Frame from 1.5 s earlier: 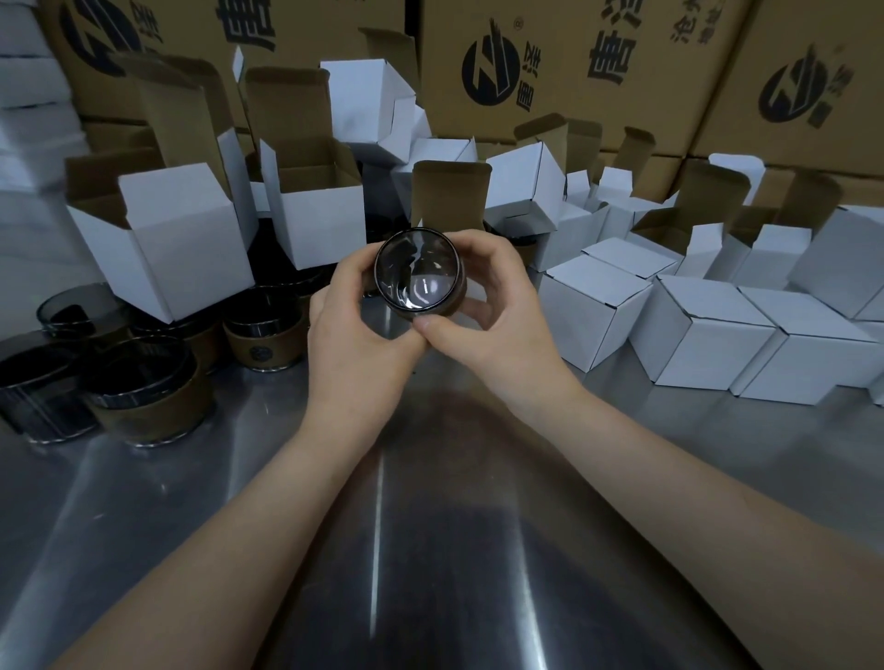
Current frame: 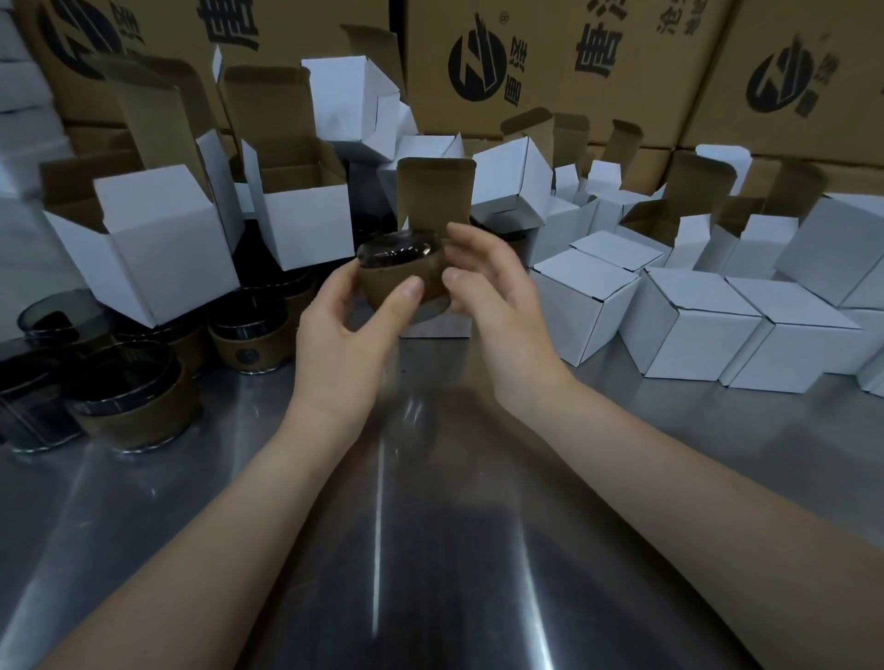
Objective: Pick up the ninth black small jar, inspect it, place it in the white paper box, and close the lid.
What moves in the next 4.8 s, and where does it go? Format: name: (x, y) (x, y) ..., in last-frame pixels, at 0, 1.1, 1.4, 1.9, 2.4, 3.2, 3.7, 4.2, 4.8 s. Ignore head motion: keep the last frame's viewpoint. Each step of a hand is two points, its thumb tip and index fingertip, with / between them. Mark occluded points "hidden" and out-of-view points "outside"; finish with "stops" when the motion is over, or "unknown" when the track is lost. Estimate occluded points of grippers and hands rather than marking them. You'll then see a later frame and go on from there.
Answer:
small black jar with brown band: (403, 271) (421, 257) (394, 265) (385, 265) (393, 261) (412, 269) (399, 272) (412, 298) (428, 303)
white paper box: (438, 293) (438, 293) (438, 293) (438, 293) (438, 293) (438, 293) (438, 293) (438, 293) (415, 296)
left hand: (411, 277)/(406, 254) (413, 276)/(421, 258) (415, 280)/(415, 260) (386, 259)/(382, 259) (371, 251)/(396, 257) (435, 321)/(389, 241) (412, 274)/(400, 265) (346, 248)/(391, 275) (428, 358)/(386, 236)
right hand: (445, 274)/(444, 229) (412, 282)/(447, 230) (430, 288)/(425, 239) (434, 279)/(421, 256) (424, 275)/(422, 260) (412, 323)/(440, 241) (393, 310)/(429, 229) (392, 312)/(421, 253) (411, 305)/(432, 260)

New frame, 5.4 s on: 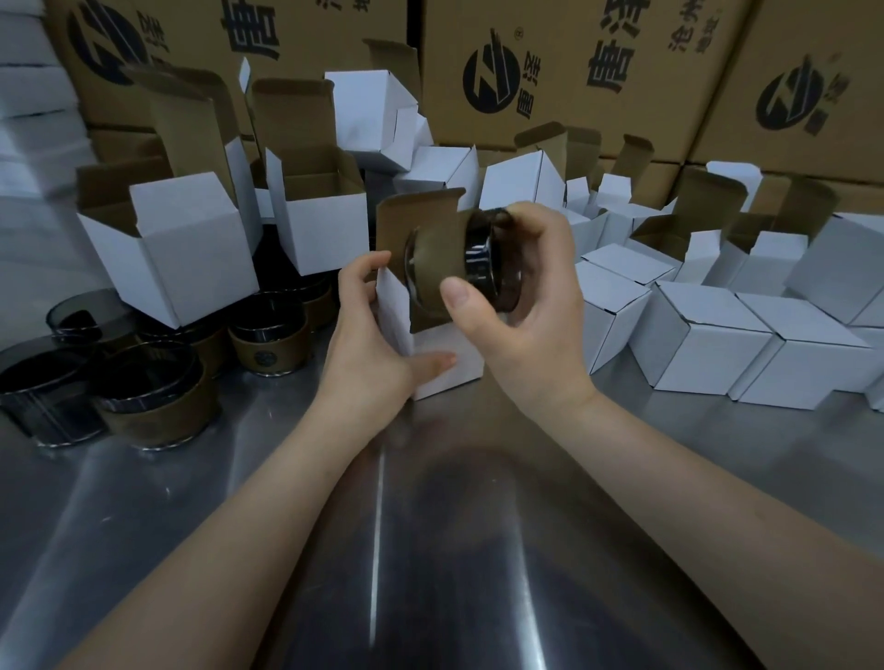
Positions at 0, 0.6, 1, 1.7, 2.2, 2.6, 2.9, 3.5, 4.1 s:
small black jar with brown band: (463, 264) (460, 248) (450, 271) (451, 296) (452, 313) hidden hidden hidden hidden
white paper box: (432, 334) (439, 335) (445, 339) stops
left hand: (461, 353)/(392, 251) (463, 355)/(389, 259) (466, 358)/(397, 258) (475, 364)/(415, 253) (461, 353)/(428, 259) (411, 306)/(428, 283) (415, 305)/(380, 244) (414, 301)/(412, 267) (435, 318)/(439, 284)
right hand: (446, 270)/(490, 214) (433, 266)/(450, 199) (420, 304)/(435, 252) (440, 324)/(459, 309) (456, 265)/(443, 238) (461, 303)/(473, 262) (462, 310)/(462, 222) (467, 257)/(454, 269) (461, 292)/(458, 281)

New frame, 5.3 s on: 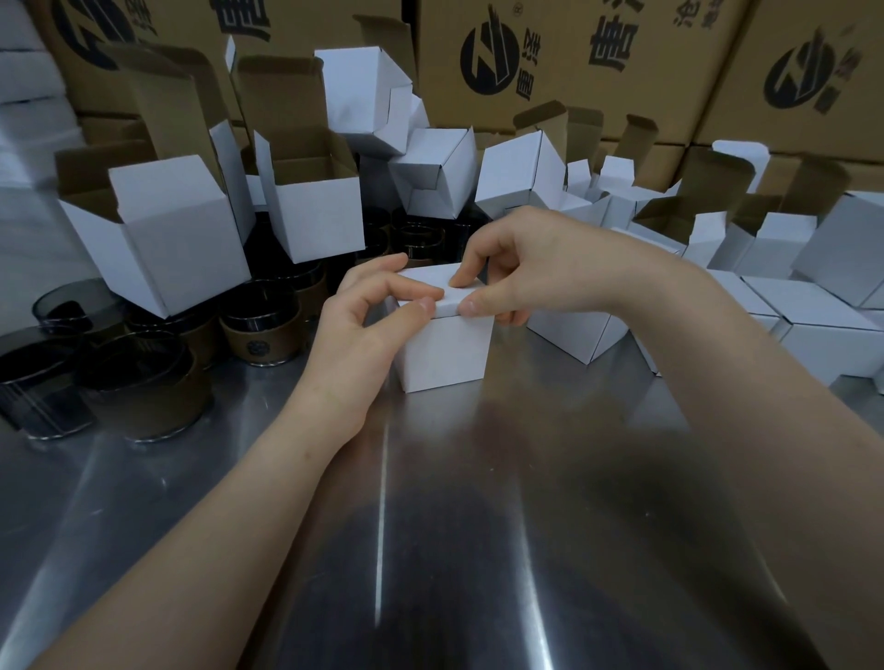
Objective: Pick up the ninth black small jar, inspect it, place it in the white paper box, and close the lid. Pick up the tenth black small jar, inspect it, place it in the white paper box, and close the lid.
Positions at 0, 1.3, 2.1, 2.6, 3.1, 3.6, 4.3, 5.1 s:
white paper box: (442, 329) (443, 329) (702, 324) (769, 360) (828, 392) stops
small black jar with brown band: (421, 242) (421, 242) (421, 242) (421, 242) (421, 242) (421, 242) (409, 251) (430, 288)
left hand: (426, 306)/(439, 298) (422, 317)/(448, 306) (407, 298)/(432, 300) unknown
right hand: (453, 303)/(455, 289) (435, 345)/(449, 291) (732, 327)/(681, 236) unknown

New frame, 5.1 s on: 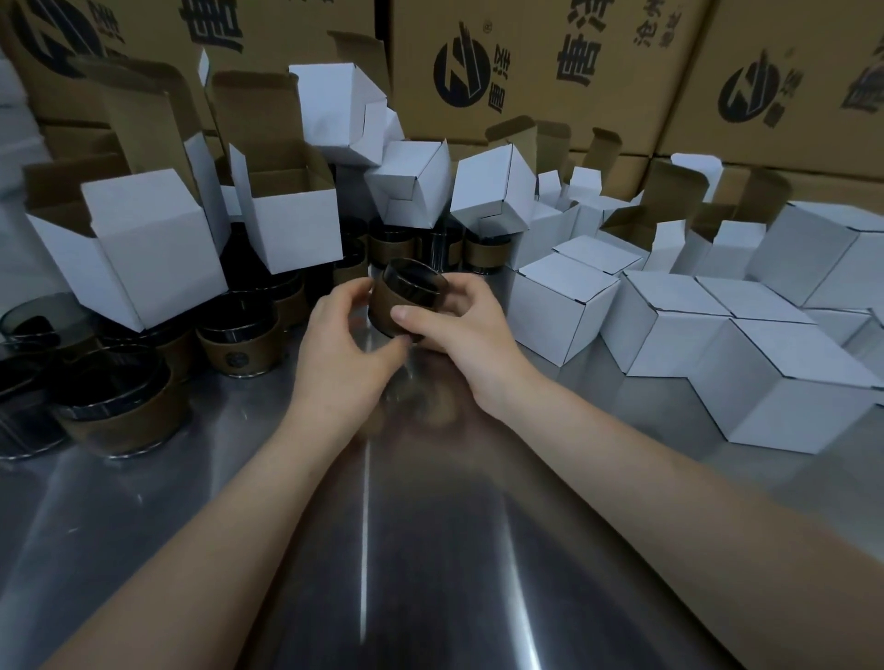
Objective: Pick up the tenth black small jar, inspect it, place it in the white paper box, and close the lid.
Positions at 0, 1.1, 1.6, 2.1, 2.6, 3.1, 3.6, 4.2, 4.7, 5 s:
small black jar with brown band: (406, 298) (413, 283) (413, 284) (423, 294) (419, 303) (402, 293) (402, 288) (414, 272) (411, 279) (412, 287)
left hand: (407, 334)/(375, 276) (405, 338)/(385, 265) (416, 338)/(384, 263) (440, 349)/(377, 253) (409, 346)/(390, 260) (425, 327)/(387, 271) (428, 327)/(385, 271) (415, 299)/(372, 263) (370, 292)/(378, 272) (415, 292)/(422, 281)
right hand: (393, 317)/(426, 284) (396, 327)/(439, 255) (394, 317)/(434, 251) (397, 310)/(433, 246) (387, 334)/(431, 245) (427, 288)/(434, 242) (447, 310)/(412, 261) (437, 277)/(409, 280) (400, 311)/(409, 276) (383, 326)/(436, 263)

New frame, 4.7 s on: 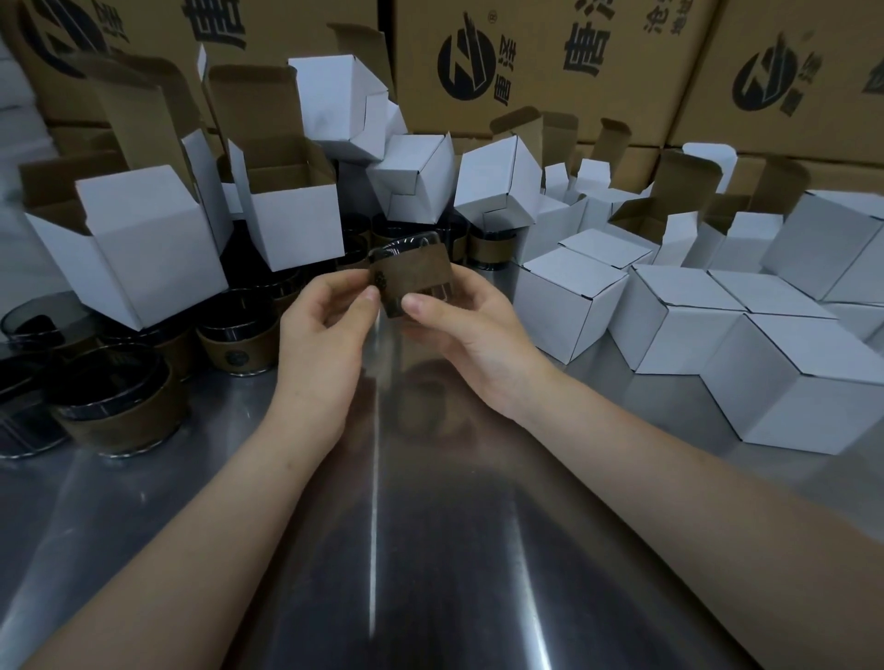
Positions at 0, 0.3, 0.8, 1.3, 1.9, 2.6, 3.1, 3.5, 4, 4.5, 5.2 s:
small black jar with brown band: (412, 275) (412, 283) (383, 277) (395, 282) (410, 287) (424, 284) (422, 276) (427, 291) (432, 285) (431, 292) (482, 219)
white paper box: (286, 206) (286, 206) (286, 206) (286, 206) (286, 206) (286, 206) (286, 206) (286, 206) (286, 206) (290, 207) (356, 259)
left hand: (370, 288)/(378, 268) (415, 288)/(423, 277) (375, 270)/(371, 272) (343, 254)/(387, 263) (382, 264)/(423, 282) (377, 258)/(434, 301) (416, 304)/(397, 274) (400, 299)/(383, 265) (339, 291)/(307, 227) (332, 238)/(279, 176) (370, 282)/(299, 198)
right hand: (401, 308)/(411, 272) (384, 323)/(437, 258) (433, 282)/(423, 255) (417, 287)/(412, 247) (419, 277)/(398, 269) (429, 296)/(416, 253) (433, 274)/(414, 292) (420, 313)/(415, 293) (428, 295)/(423, 282) (419, 303)/(418, 290) (475, 230)/(472, 218)

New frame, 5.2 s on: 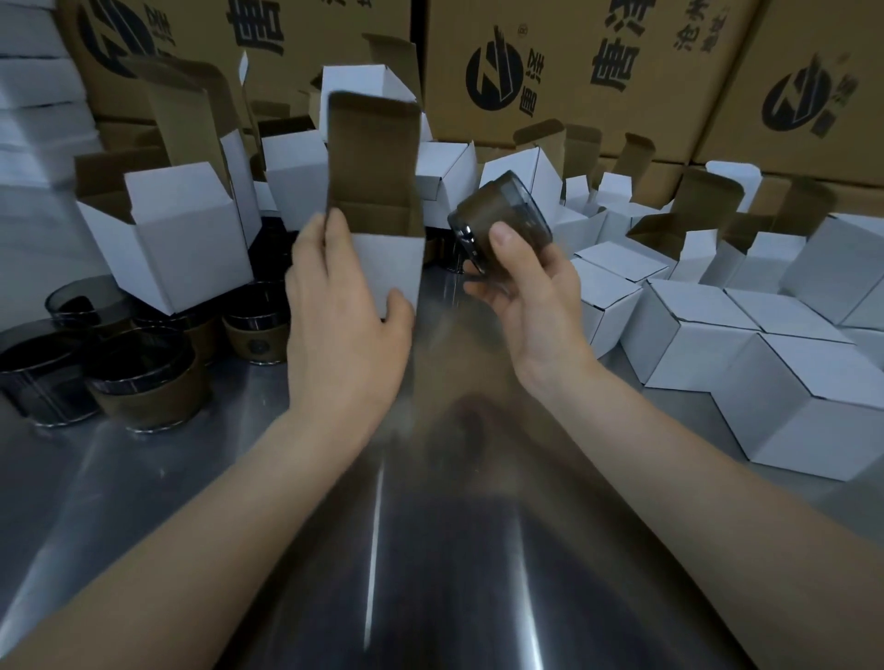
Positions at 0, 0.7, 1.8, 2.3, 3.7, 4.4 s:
small black jar with brown band: (499, 227) (442, 227) (458, 275) (451, 282) (452, 309) hidden
white paper box: (376, 258) (442, 322) (454, 335) (451, 332) (448, 333) (438, 339)
left hand: (388, 281)/(326, 199) (448, 344)/(411, 277) (467, 357)/(411, 248) (465, 357)/(421, 241) (454, 340)/(408, 233) (410, 303)/(378, 238)
right hand: (491, 236)/(489, 224) (429, 240)/(446, 200) (447, 306)/(445, 228) (429, 309)/(462, 261) (456, 256)/(453, 249) (451, 235)/(474, 198)

